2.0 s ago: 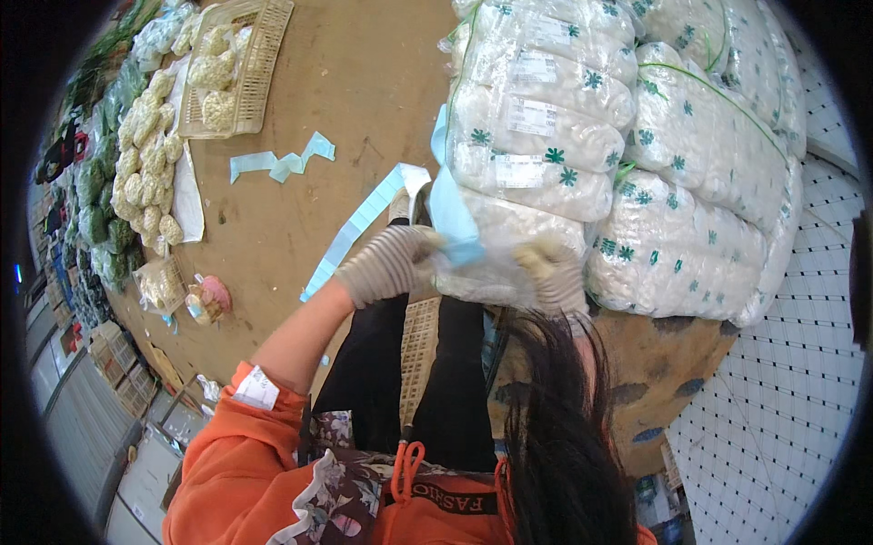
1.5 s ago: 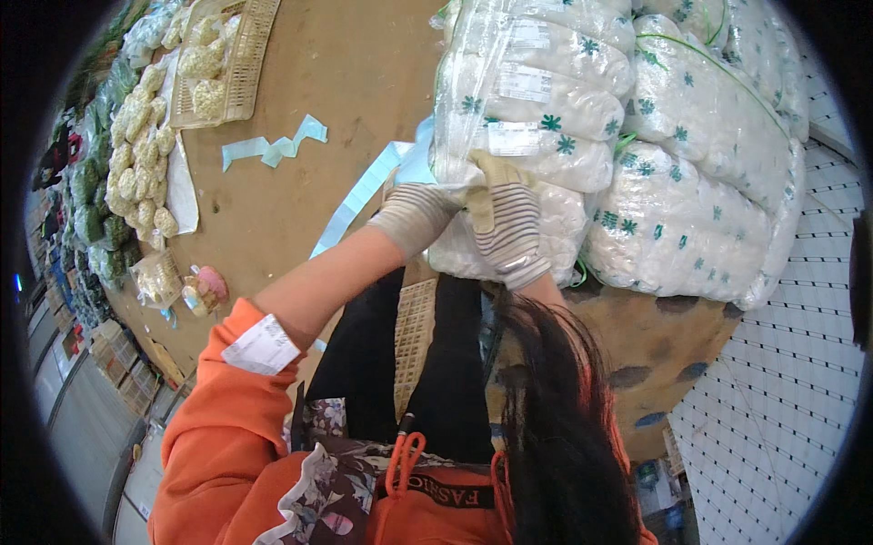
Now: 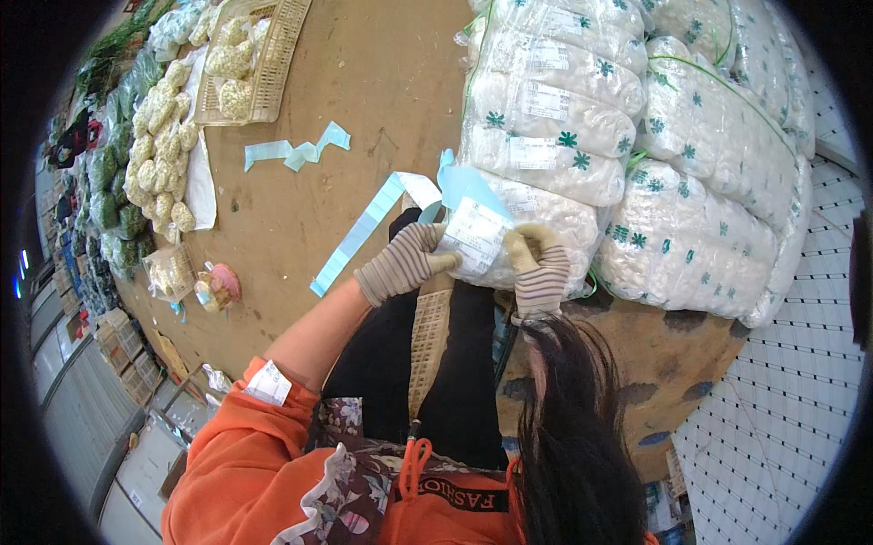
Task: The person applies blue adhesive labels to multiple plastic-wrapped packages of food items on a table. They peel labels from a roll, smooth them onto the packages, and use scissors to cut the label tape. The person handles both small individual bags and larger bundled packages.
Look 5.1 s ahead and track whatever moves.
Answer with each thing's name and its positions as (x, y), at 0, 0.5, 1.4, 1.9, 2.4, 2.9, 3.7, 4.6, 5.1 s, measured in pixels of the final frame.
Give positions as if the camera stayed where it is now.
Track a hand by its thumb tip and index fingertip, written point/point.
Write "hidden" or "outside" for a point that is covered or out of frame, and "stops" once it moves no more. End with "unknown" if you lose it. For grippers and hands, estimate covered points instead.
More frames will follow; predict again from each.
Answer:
long blue-backed label strip: (430, 204) (410, 201) (423, 211) (420, 211) (429, 204) (429, 220) (417, 236) (417, 223) (413, 227)
white printed label: (475, 234) (581, 248) hidden hidden (503, 244) stops
white printed label: hidden hidden hidden hidden hidden (478, 253) hidden (499, 272) (492, 271)
left hand: (459, 263)/(471, 246) (428, 246)/(448, 221) (467, 274)/(469, 264) (465, 277)/(469, 265) (479, 266)/(487, 251) (462, 287)/(471, 263) (476, 286)/(498, 268) (463, 296)/(468, 283) (460, 299)/(465, 288)
right hand: (500, 240)/(506, 232) (599, 243)/(594, 241) (537, 262)/(544, 238) (485, 262)/(483, 240) (522, 312)/(530, 295) (503, 253)/(503, 241) (505, 316)/(511, 288) (525, 322)/(516, 282) (639, 360)/(655, 331)

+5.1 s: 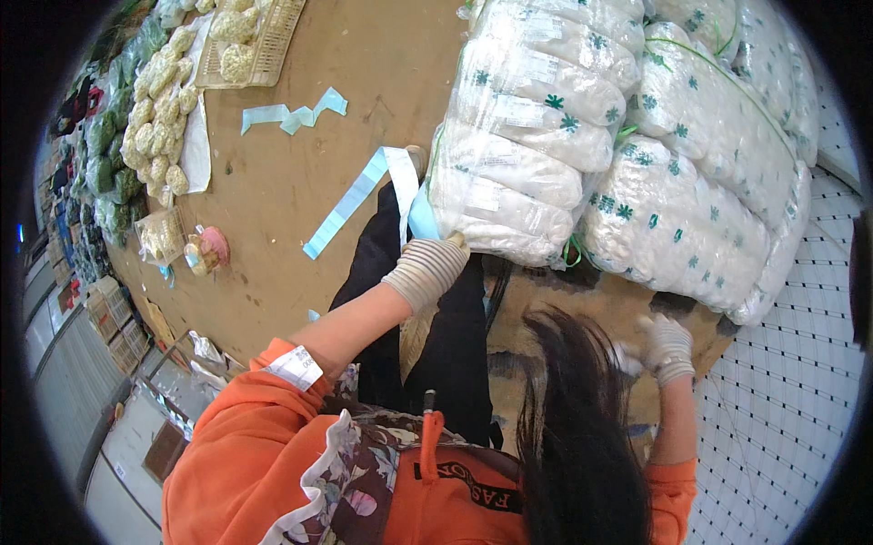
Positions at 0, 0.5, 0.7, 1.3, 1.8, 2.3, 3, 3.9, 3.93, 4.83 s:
long blue-backed label strip: (405, 184) (412, 187) (410, 187) (409, 186) (408, 187) (410, 176) (426, 91) (281, 60) (264, 77) hidden
white printed label: hidden hidden hidden hidden hidden hidden (456, 105) (648, 150) (646, 145) outside
left hand: (446, 259)/(452, 249) (452, 257)/(456, 249) (453, 257)/(457, 248) (456, 259)/(458, 248) (455, 261)/(460, 246) (443, 266)/(453, 254) (432, 110)/(426, 61) (228, 77)/(242, 71) (213, 85)/(226, 81) unknown
right hand: (625, 341)/(643, 313) (494, 223)/(501, 217) (482, 228)/(488, 222) (481, 229)/(487, 222) (478, 248)/(482, 239) (463, 233)/(471, 228) (444, 134)/(436, 130) (660, 133)/(630, 123) (673, 143)/(636, 131) outside

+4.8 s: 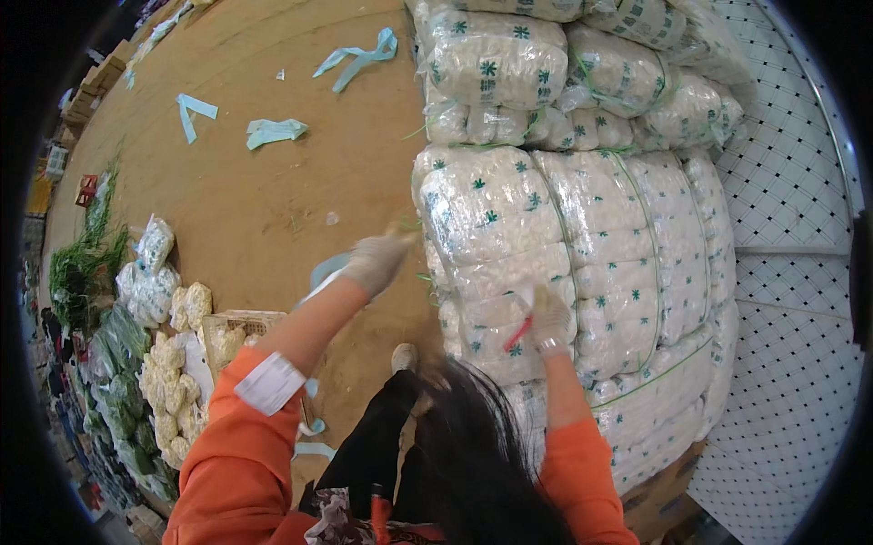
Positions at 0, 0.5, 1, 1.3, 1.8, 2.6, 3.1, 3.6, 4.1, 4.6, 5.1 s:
long blue-backed label strip: (325, 277) (399, 268) (391, 261) (384, 240) (371, 202) (368, 230) (370, 233) (370, 226) (370, 227) (368, 200) (368, 205)
red-handled scissors: (520, 331) (618, 392) (613, 361) stops
large plastic-wrapped bundle of noodle packs: (494, 259) (497, 263) (501, 257) (491, 247) (484, 224) (464, 211) (458, 211) (452, 203) (450, 195) (430, 159) (430, 159)
white printed label: (525, 293) (627, 363) (568, 275) (511, 205) (537, 220) (473, 168) (443, 147) (437, 144) (430, 151) stops
left hand: (390, 257)/(411, 233) (447, 218)/(444, 211) (434, 201)/(438, 203) (418, 220)/(424, 217) (417, 227)/(420, 224) (409, 178)/(416, 172) (415, 174)/(423, 167) (412, 166)/(425, 158) (416, 167)/(419, 166) (361, 210)/(358, 199) (401, 227)/(410, 219)
right hand: (536, 292)/(536, 295) (634, 364)/(637, 368) (501, 219)/(499, 200) (505, 198)/(525, 187) (554, 228)/(566, 224) (443, 174)/(447, 157) (456, 157)/(454, 148) (452, 153)/(454, 146) (441, 183)/(437, 163) (448, 236)/(452, 228) (424, 204)/(426, 208)

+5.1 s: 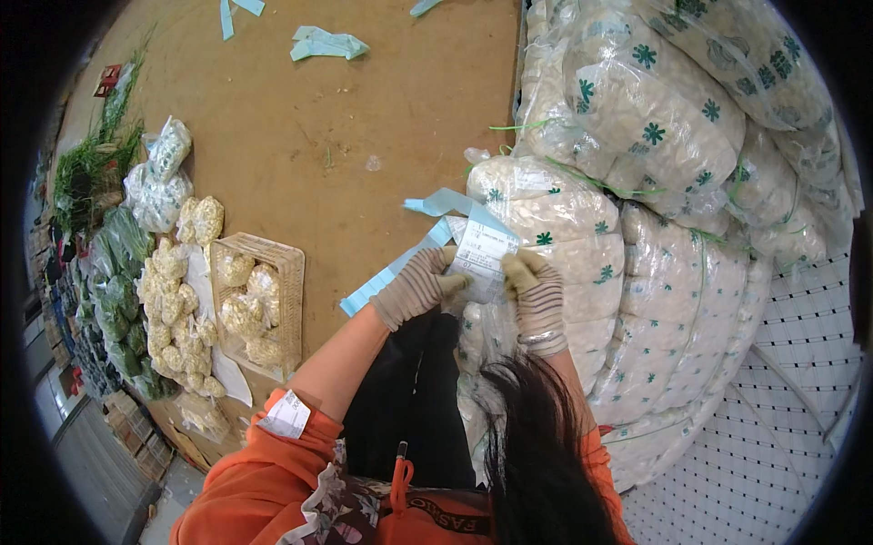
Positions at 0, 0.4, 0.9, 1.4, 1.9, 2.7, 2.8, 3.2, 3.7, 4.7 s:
long blue-backed label strip: (436, 234) (456, 265) (444, 220) (477, 239) (463, 264) (454, 270) (455, 268) (488, 288) (481, 302) (461, 292)
large plastic-wrapped bundle of noodle packs: (543, 279) (543, 279) (537, 275) (542, 276) (542, 276) (539, 290) (537, 288) (547, 299) stops
white printed label: (482, 259) (516, 272) (529, 239) (539, 209) stops
white printed label: hidden hidden hidden (473, 267) (488, 278) (573, 218) (548, 216) (536, 230) stops
white printed label: hidden hidden hidden hidden hidden hidden hidden (504, 319) (517, 346) (575, 294)
left hand: (471, 282)/(482, 268) (438, 277)/(454, 262) (485, 253)/(499, 245) (480, 246)/(479, 212) (491, 308)/(503, 291) (491, 313)/(507, 288) (483, 313)/(497, 287) (489, 296)/(482, 263) (496, 350)/(502, 334) (475, 337)/(482, 321)
right hand: (505, 261)/(504, 258) (529, 276)/(526, 268) (554, 196)/(556, 174) (510, 289)/(512, 287) (522, 296)/(541, 273) (579, 244)/(583, 223) (566, 249)/(566, 229) (524, 324)/(525, 304) (530, 339)/(550, 313) (569, 296)/(581, 279)

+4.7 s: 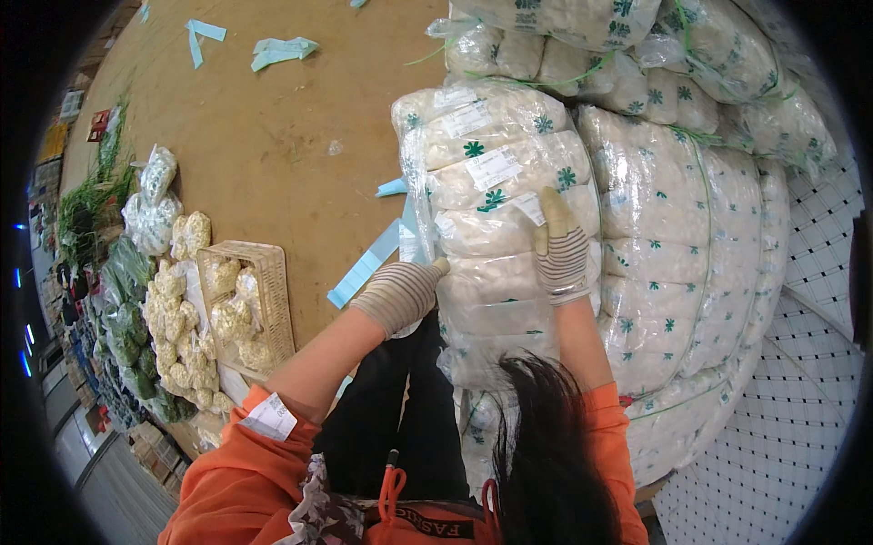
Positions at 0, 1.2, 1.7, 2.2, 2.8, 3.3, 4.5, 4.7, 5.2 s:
long blue-backed label strip: (402, 238) (420, 283) (399, 275) (393, 300) (435, 317) (409, 330) (414, 308) (446, 342) (434, 324)
large plastic-wrapped bundle of noodle packs: (498, 232) (502, 222) (516, 246) stops
white printed label: (528, 207) (512, 218) hidden hidden hidden hidden hidden hidden hidden
white printed label: hidden (499, 299) (514, 282) (525, 269) stops
white printed label: hidden hidden hidden hidden (477, 373) (604, 355) (532, 318) stops
left hand: (426, 290)/(434, 271) (396, 323)/(415, 305) (444, 308)/(455, 289) (443, 326)/(448, 293) (461, 382)/(469, 356) (388, 372)/(396, 343) (444, 359)/(451, 334) (459, 360)/(463, 326) (449, 381)/(464, 361)
right hand: (532, 223)/(539, 196) (518, 297)/(518, 286) (538, 272)/(558, 247) (511, 302)/(514, 271) (497, 358)/(493, 348) (581, 352)/(567, 336) (502, 333)/(512, 309) (487, 373)/(496, 351) (498, 373)/(510, 357)

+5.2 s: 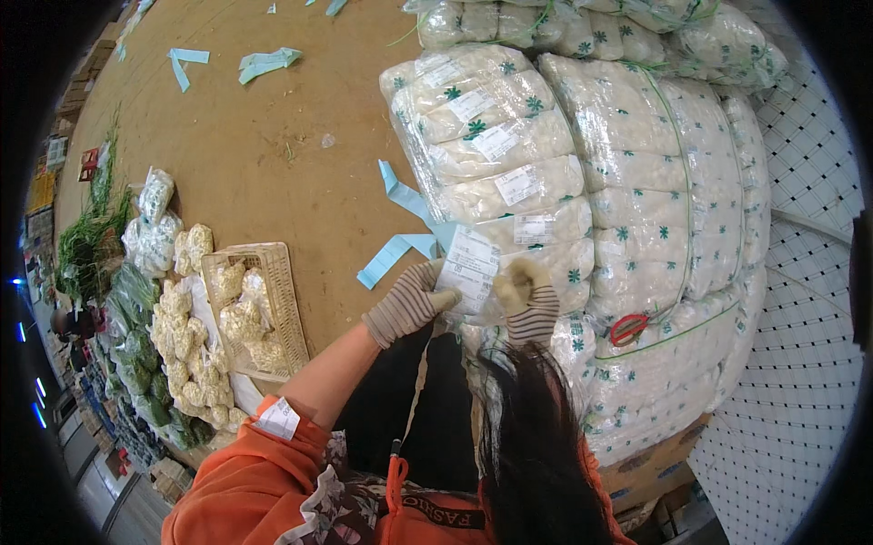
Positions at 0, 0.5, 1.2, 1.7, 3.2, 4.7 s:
long blue-backed label strip: (436, 243) (415, 282) (427, 272) (444, 281) (431, 287) (487, 338)
large plastic-wrapped bundle of noodle packs: (498, 180) (498, 180) (503, 199) (506, 202) (506, 206) (532, 253)
white printed label: (469, 270) (639, 309) (560, 260) (519, 272) stops
left hand: (459, 297)/(471, 278) (407, 333)/(414, 300) (466, 311)/(467, 294) (466, 312)/(463, 276) (476, 311)/(478, 300) (503, 364)/(488, 344)
right hand: (504, 276)/(513, 262) (636, 309)/(623, 299) (556, 261)/(562, 239) (499, 329)/(505, 307) (560, 326)/(564, 292) (526, 350)/(512, 344)

